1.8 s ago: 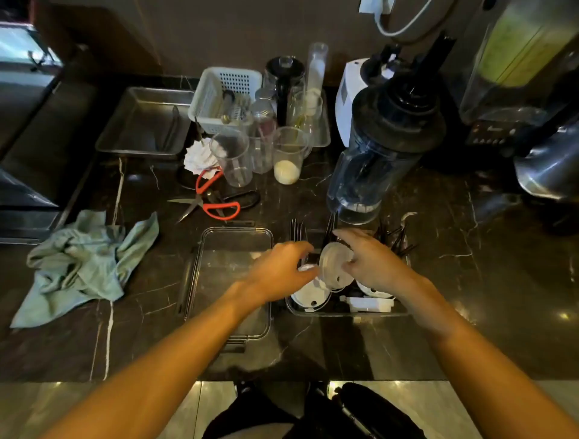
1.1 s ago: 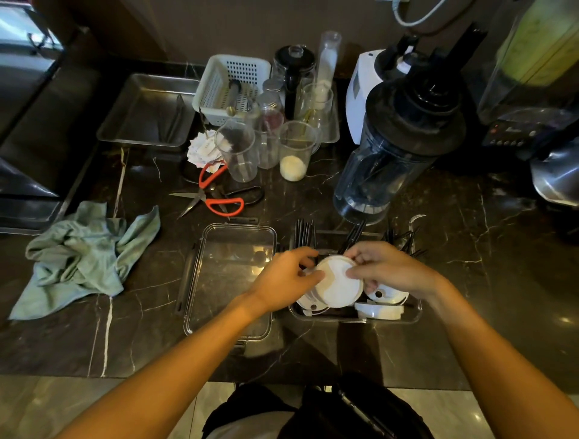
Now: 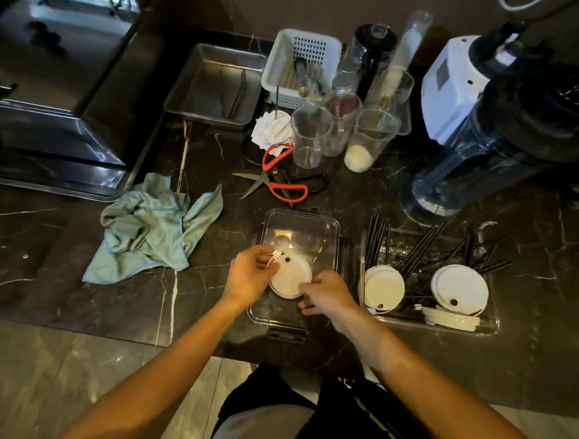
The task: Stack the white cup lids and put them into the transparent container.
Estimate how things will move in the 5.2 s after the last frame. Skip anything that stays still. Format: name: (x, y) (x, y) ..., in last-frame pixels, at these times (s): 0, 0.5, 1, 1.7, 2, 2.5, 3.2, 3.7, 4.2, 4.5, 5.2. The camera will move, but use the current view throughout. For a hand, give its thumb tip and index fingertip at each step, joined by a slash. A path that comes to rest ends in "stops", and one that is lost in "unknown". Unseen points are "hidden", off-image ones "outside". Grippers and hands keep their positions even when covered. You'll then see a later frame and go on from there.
white cup lid: (384, 288) (384, 288) (392, 295) (399, 293) (394, 268) (347, 239) hidden hidden hidden hidden hidden
white cup lid: (460, 290) (460, 290) (457, 288) (467, 287) (472, 240) (370, 241) (301, 246) (294, 271) stops
left hand: (277, 266)/(273, 254) (306, 246)/(304, 233) (398, 287)/(419, 269) (404, 290)/(408, 278) (392, 260)/(391, 244) (354, 246)/(357, 232) (297, 244)/(297, 236) (280, 263)/(280, 263) (278, 269)/(273, 264) (282, 267)/(276, 263) (287, 265)/(276, 257)
right hand: (302, 287)/(302, 287) (327, 267)/(328, 276) (471, 283)/(470, 271) (477, 281)/(479, 277) (494, 248)/(488, 248) (385, 243)/(374, 261) (317, 248)/(316, 257) (306, 274)/(307, 281) (307, 276)/(311, 280) (311, 272)/(313, 279) (312, 269)/(319, 278)

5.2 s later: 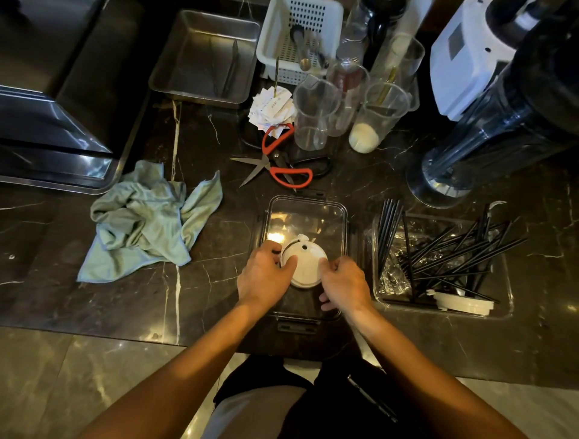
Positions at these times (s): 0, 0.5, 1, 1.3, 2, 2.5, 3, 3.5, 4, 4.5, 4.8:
white cup lid: (462, 304) (462, 304) (457, 298) (473, 290) (347, 235) (307, 264) (307, 260) (306, 262) (305, 262) (297, 259) (297, 259)
left hand: (296, 256)/(283, 247) (395, 252)/(392, 239) (460, 300)/(462, 289) (468, 277)/(465, 267) (326, 231)/(325, 224) (295, 257)/(292, 250) (295, 252)/(291, 247) (298, 251)/(293, 248) (300, 247)/(290, 235) (399, 235)/(395, 226) (444, 264)/(422, 224)
right hand: (322, 258)/(329, 267) (419, 256)/(413, 255) (484, 307)/(470, 306) (493, 284)/(486, 287) (370, 230)/(367, 231) (324, 260)/(326, 261) (325, 250)/(326, 256) (327, 250)/(329, 260) (326, 247)/(331, 249) (423, 251)/(420, 258) (473, 266)/(486, 269)

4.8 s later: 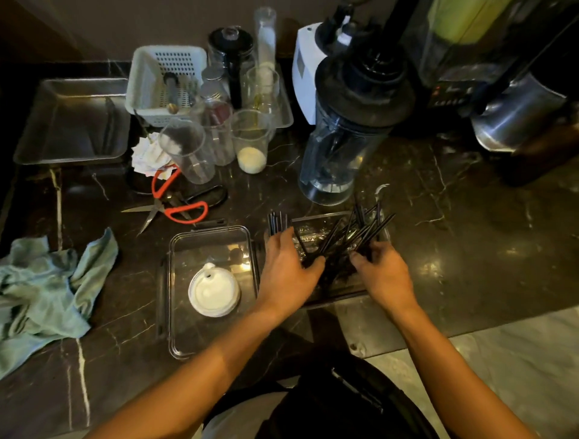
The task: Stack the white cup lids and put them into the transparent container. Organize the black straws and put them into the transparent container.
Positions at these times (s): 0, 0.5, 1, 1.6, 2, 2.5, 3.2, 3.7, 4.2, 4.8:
bunch of black straws: (342, 243) (335, 242) (323, 240) (329, 240) (341, 245) (346, 239) (321, 234) (329, 248) (300, 247) (274, 236)
left hand: (323, 258)/(300, 227) (326, 261)/(293, 229) (324, 262)/(297, 246) (318, 244)/(319, 240) (305, 235)/(309, 232) (317, 229)/(323, 227) (332, 260)/(327, 235) (337, 268)/(339, 250) (322, 240)/(321, 238) (293, 227)/(292, 225)
right hand: (353, 251)/(363, 251) (333, 251)/(340, 242) (320, 241)/(320, 231) (329, 230)/(325, 226) (348, 225)/(341, 224) (354, 214)/(349, 214) (326, 217)/(323, 210) (369, 188)/(358, 185) (350, 274)/(345, 251) (351, 278)/(340, 264)

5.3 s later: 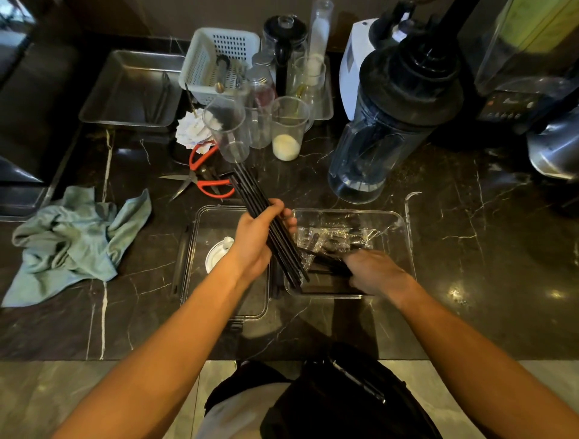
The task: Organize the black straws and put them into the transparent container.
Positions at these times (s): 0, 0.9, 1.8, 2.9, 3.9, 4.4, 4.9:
bunch of black straws: (270, 224) (263, 233) (267, 239) (230, 217) (213, 238) (227, 202) (242, 224)
left hand: (283, 206)/(283, 205) (273, 213)/(274, 206) (277, 214)/(279, 213) (232, 195)/(237, 196) (221, 229)/(224, 230) (215, 222)/(216, 213) (223, 236)/(230, 217)
right hand: (353, 277)/(348, 269) (375, 266)/(377, 270) (285, 250)/(293, 262) (281, 202)/(251, 217) (180, 177)/(189, 189) (227, 210)/(217, 191) (254, 226)/(253, 221)

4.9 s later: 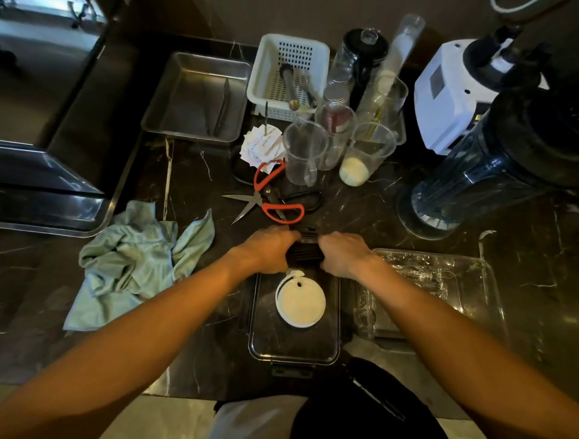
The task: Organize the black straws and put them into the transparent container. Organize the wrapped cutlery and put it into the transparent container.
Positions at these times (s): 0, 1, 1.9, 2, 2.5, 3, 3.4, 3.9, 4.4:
bunch of black straws: (305, 252) (304, 255) (286, 254) stops
plastic-wrapped cutlery bunch: (412, 276) (412, 276) (412, 276) (412, 276) (406, 290) (417, 285) (414, 285) (419, 291) (427, 284)
left hand: (293, 269)/(299, 247) (293, 278)/(301, 240) (406, 284)/(413, 268) (415, 299)/(422, 284) (374, 313)/(394, 292) (393, 295)/(401, 275) (396, 297)/(399, 273) (406, 301)/(406, 285) (423, 309)/(416, 285)
right hand: (326, 260)/(322, 253) (321, 276)/(320, 242) (434, 281)/(430, 284) (437, 296)/(434, 300) (417, 318)/(414, 295) (445, 297)/(439, 278) (441, 302)/(429, 285) (441, 301)/(439, 292) (463, 283)/(462, 293)

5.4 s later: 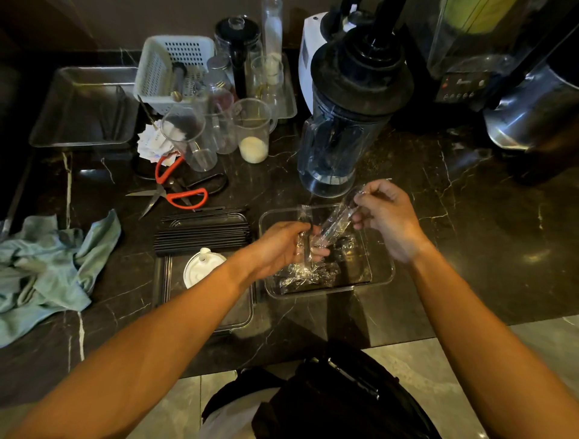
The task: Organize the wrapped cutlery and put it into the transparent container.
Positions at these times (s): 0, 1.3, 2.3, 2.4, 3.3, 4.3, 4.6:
plastic-wrapped cutlery bunch: (317, 237) (248, 224) (298, 246) (297, 246) (283, 230) (255, 214) (287, 220)
left hand: (308, 226)/(321, 234) (252, 211)/(259, 208) (297, 234)/(308, 236) (296, 233)/(307, 234) (291, 217)/(298, 218) (260, 199)/(264, 199) (297, 216)/(303, 213)
right hand: (357, 200)/(355, 198) (302, 246)/(302, 251) (331, 206)/(330, 205) (335, 202)/(336, 199) (328, 212)/(331, 207) (315, 275)/(313, 271) (315, 238)/(308, 232)

